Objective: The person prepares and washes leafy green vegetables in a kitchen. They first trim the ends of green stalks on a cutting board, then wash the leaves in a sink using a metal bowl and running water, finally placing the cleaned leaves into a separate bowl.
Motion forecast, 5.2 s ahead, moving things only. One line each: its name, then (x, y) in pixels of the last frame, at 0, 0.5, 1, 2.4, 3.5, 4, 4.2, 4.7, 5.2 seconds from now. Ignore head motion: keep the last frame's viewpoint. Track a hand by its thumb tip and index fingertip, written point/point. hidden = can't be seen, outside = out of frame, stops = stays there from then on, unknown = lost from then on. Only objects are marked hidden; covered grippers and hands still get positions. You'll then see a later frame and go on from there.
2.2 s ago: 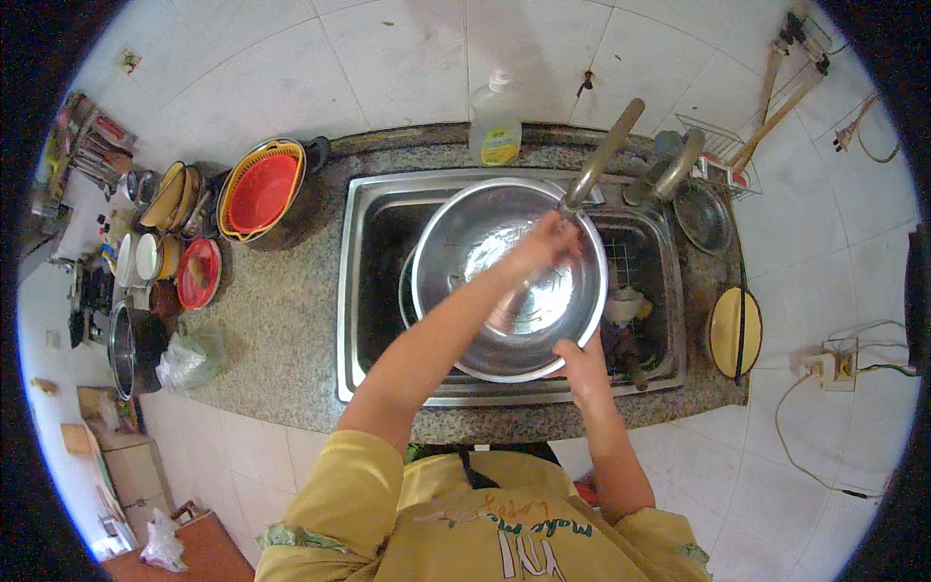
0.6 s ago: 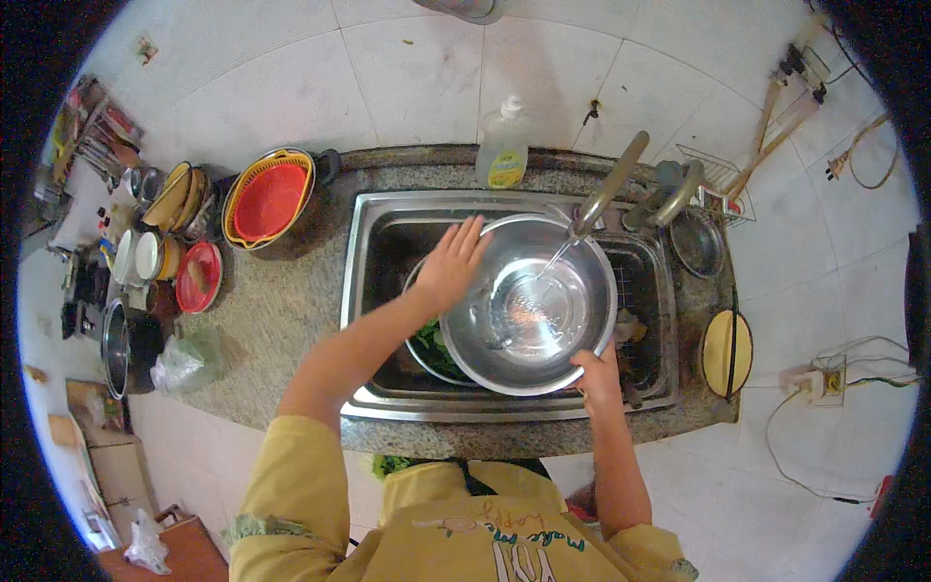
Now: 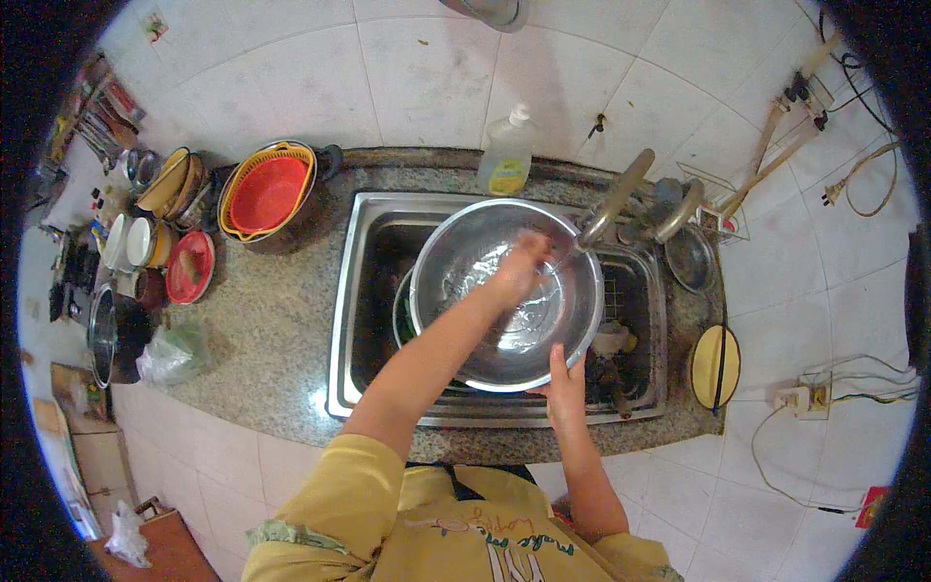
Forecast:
shiny steel bowl: (506, 295) (502, 295) (527, 294) (476, 246) (482, 295) (519, 298) (511, 302) (528, 314) (547, 331)
left hand: (543, 241)/(546, 249) (534, 234)/(539, 244) (474, 289)/(488, 270) (452, 318)/(442, 302) (425, 344)/(427, 344) (458, 348)/(452, 338) (443, 318)/(438, 328) (462, 365)/(463, 360) (469, 364)/(473, 364)
right hand: (556, 347)/(567, 332) (556, 345)/(563, 333) (580, 333)/(593, 315) (475, 311)/(476, 308) (583, 254)/(563, 255) (602, 298)/(593, 283) (580, 310)/(578, 303) (608, 295)/(605, 278) (618, 289)/(609, 277)

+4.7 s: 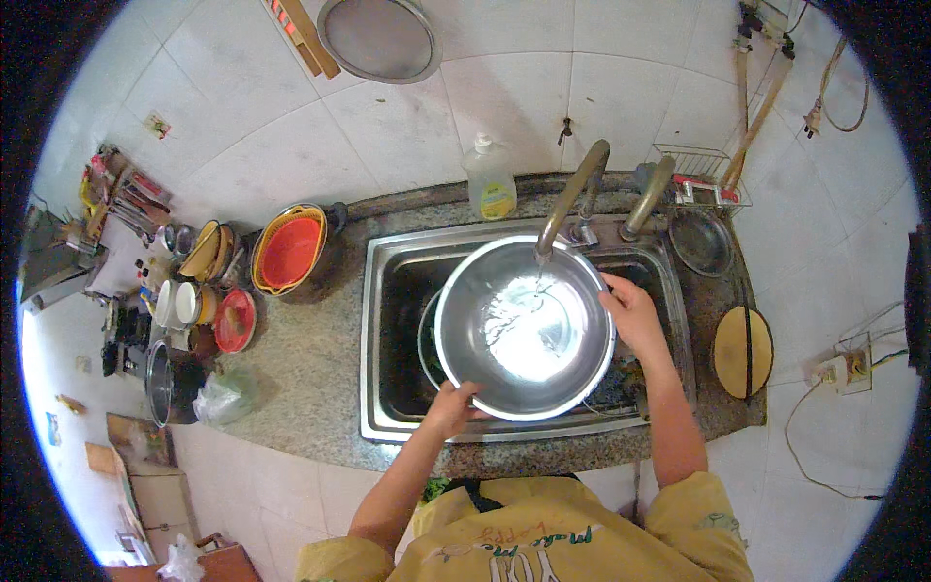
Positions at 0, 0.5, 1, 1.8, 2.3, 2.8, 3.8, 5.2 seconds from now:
shiny steel bowl: (524, 327) (543, 341) (464, 284) (462, 321) (320, 365) (315, 360) (308, 358) (308, 358)
left hand: (476, 384)/(479, 379) (480, 381)/(489, 382) (425, 352)/(387, 307) (393, 391)/(386, 336) (326, 421)/(329, 414) (319, 418)/(330, 412) (426, 437)/(427, 426) (510, 317)/(500, 291)
right hand: (601, 296)/(598, 279) (609, 288)/(601, 278) (539, 299)/(531, 298) (535, 296)/(526, 278) (563, 319)/(558, 318) (556, 289)/(551, 289) (493, 335)/(502, 333) (540, 305)/(535, 310)

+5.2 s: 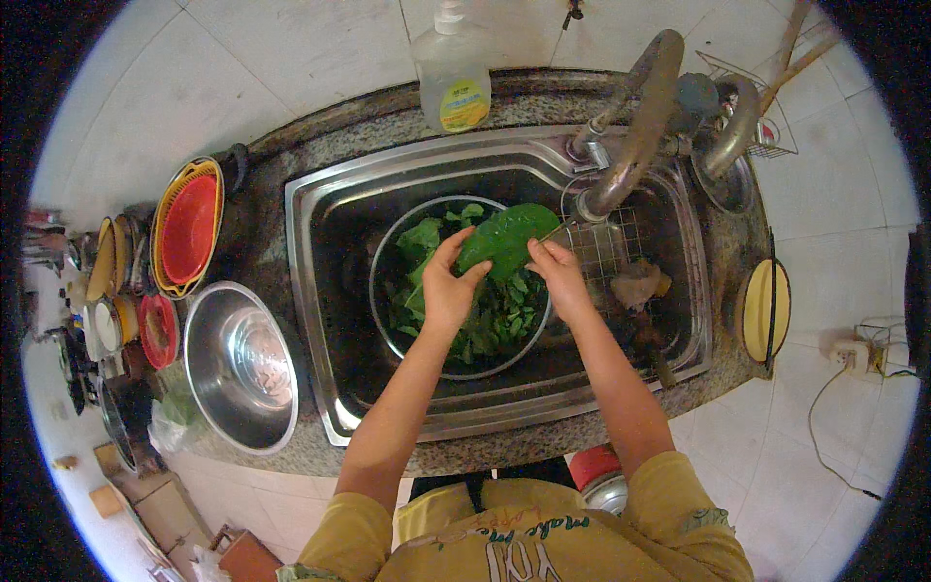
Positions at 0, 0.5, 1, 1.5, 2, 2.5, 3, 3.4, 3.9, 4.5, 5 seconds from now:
pile of leafy greens: (468, 298) (468, 298) (468, 298) (468, 298) (468, 298) (456, 289) (460, 297) (454, 291) (455, 294) (456, 280) (459, 279)
broad green leaf: (505, 240) (504, 244) (526, 253) (535, 264) (509, 242) hidden hidden hidden hidden hidden hidden
left hand: (494, 267)/(476, 231) (477, 254)/(473, 236) (505, 250)/(490, 239) (451, 263)/(451, 265) (378, 357)/(377, 350) (386, 334)/(385, 323) (445, 262)/(431, 224) (490, 319)/(486, 291) (421, 317)/(427, 303) (405, 290)/(407, 252) (442, 309)/(438, 281)
right hand: (530, 245)/(521, 249) (528, 256)/(526, 245) (540, 265)/(544, 247) (557, 265)/(555, 259) (504, 275)/(517, 245) (481, 314)/(491, 280) (499, 293)/(528, 260) (497, 292)/(503, 279) (492, 329)/(494, 298) (503, 303)/(499, 266) (493, 326)/(495, 318)

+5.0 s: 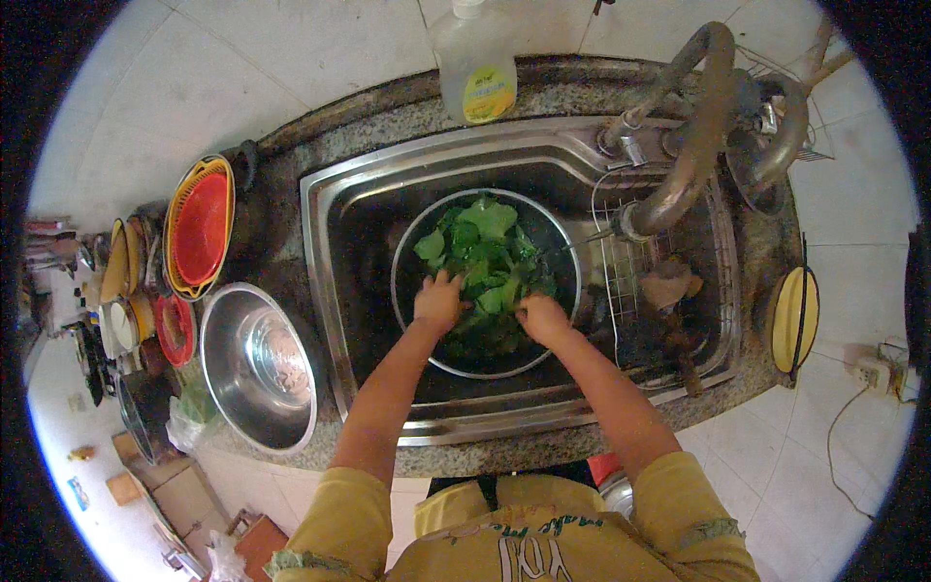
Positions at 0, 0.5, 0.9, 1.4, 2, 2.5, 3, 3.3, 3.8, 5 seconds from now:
pile of leafy greens: (483, 274) (485, 278) (485, 287) (482, 308) (482, 268) (488, 277) (496, 281) (484, 279) (480, 276) (485, 287)
left hand: (466, 305)/(462, 275) (461, 291)/(455, 252) (484, 242)/(479, 203) (493, 302)/(505, 283) (472, 286)/(488, 262) (473, 246)/(453, 212) (483, 282)/(485, 256) (474, 292)/(482, 254) (496, 296)/(483, 258) (536, 266)/(534, 262)
right hand: (518, 322)/(520, 313) (537, 295)/(545, 272) (537, 272)/(558, 263) (508, 259)/(521, 261) (515, 264)/(533, 249) (532, 289)/(554, 253) (513, 291)/(516, 275) (520, 293)/(531, 263) (506, 251)/(542, 236) (548, 279)/(558, 257)

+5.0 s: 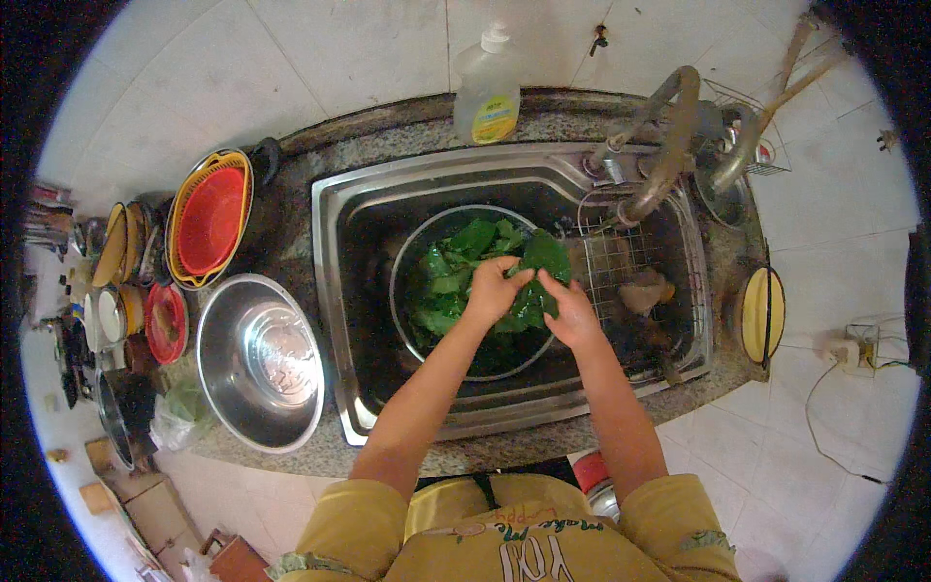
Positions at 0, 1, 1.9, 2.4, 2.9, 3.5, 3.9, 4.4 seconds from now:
dark green leaf: (540, 274) (554, 258) (566, 261) (564, 249) (562, 243) (563, 239) (559, 241) (560, 251)
left hand: (528, 274)/(525, 271) (544, 238)/(546, 231) (563, 262)/(572, 235) (542, 257)/(541, 244) (537, 257)/(542, 240) (543, 268)/(545, 233) (543, 266)/(537, 220) (551, 262)/(552, 237)
right hand: (540, 285)/(547, 267) (561, 282)/(566, 253) (558, 272)/(565, 244) (584, 239)/(583, 241) (584, 238)/(585, 232) (588, 235)/(586, 229) (582, 238)/(581, 230) (568, 246)/(566, 223)

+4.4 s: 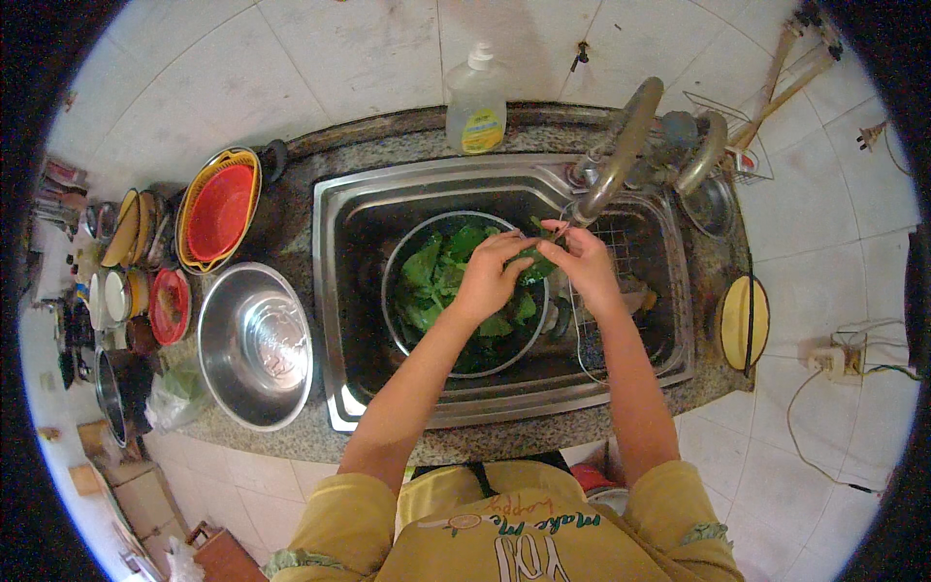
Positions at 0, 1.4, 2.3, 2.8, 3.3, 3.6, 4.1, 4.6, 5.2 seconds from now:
dark green leaf: (538, 253) (537, 253) (545, 230) (547, 261) (576, 257) (575, 243) (278, 318) (273, 357) (273, 357)
light green leaf: hidden hidden hidden hidden hidden hidden (514, 273) (511, 268) (538, 251)
left hand: (530, 263)/(532, 240) (537, 239)/(534, 236) (543, 227)/(550, 222) (533, 251)/(542, 236) (543, 264)/(561, 239) (549, 254)/(550, 240) (266, 316)/(256, 306) (452, 285)/(443, 257) (513, 277)/(515, 264)
right hand: (545, 248)/(545, 227) (550, 239)/(552, 233) (541, 256)/(544, 233) (558, 262)/(552, 251) (503, 286)/(514, 271) (501, 275)/(511, 264) (513, 262)/(512, 254) (528, 258)/(522, 238) (553, 236)/(546, 226)

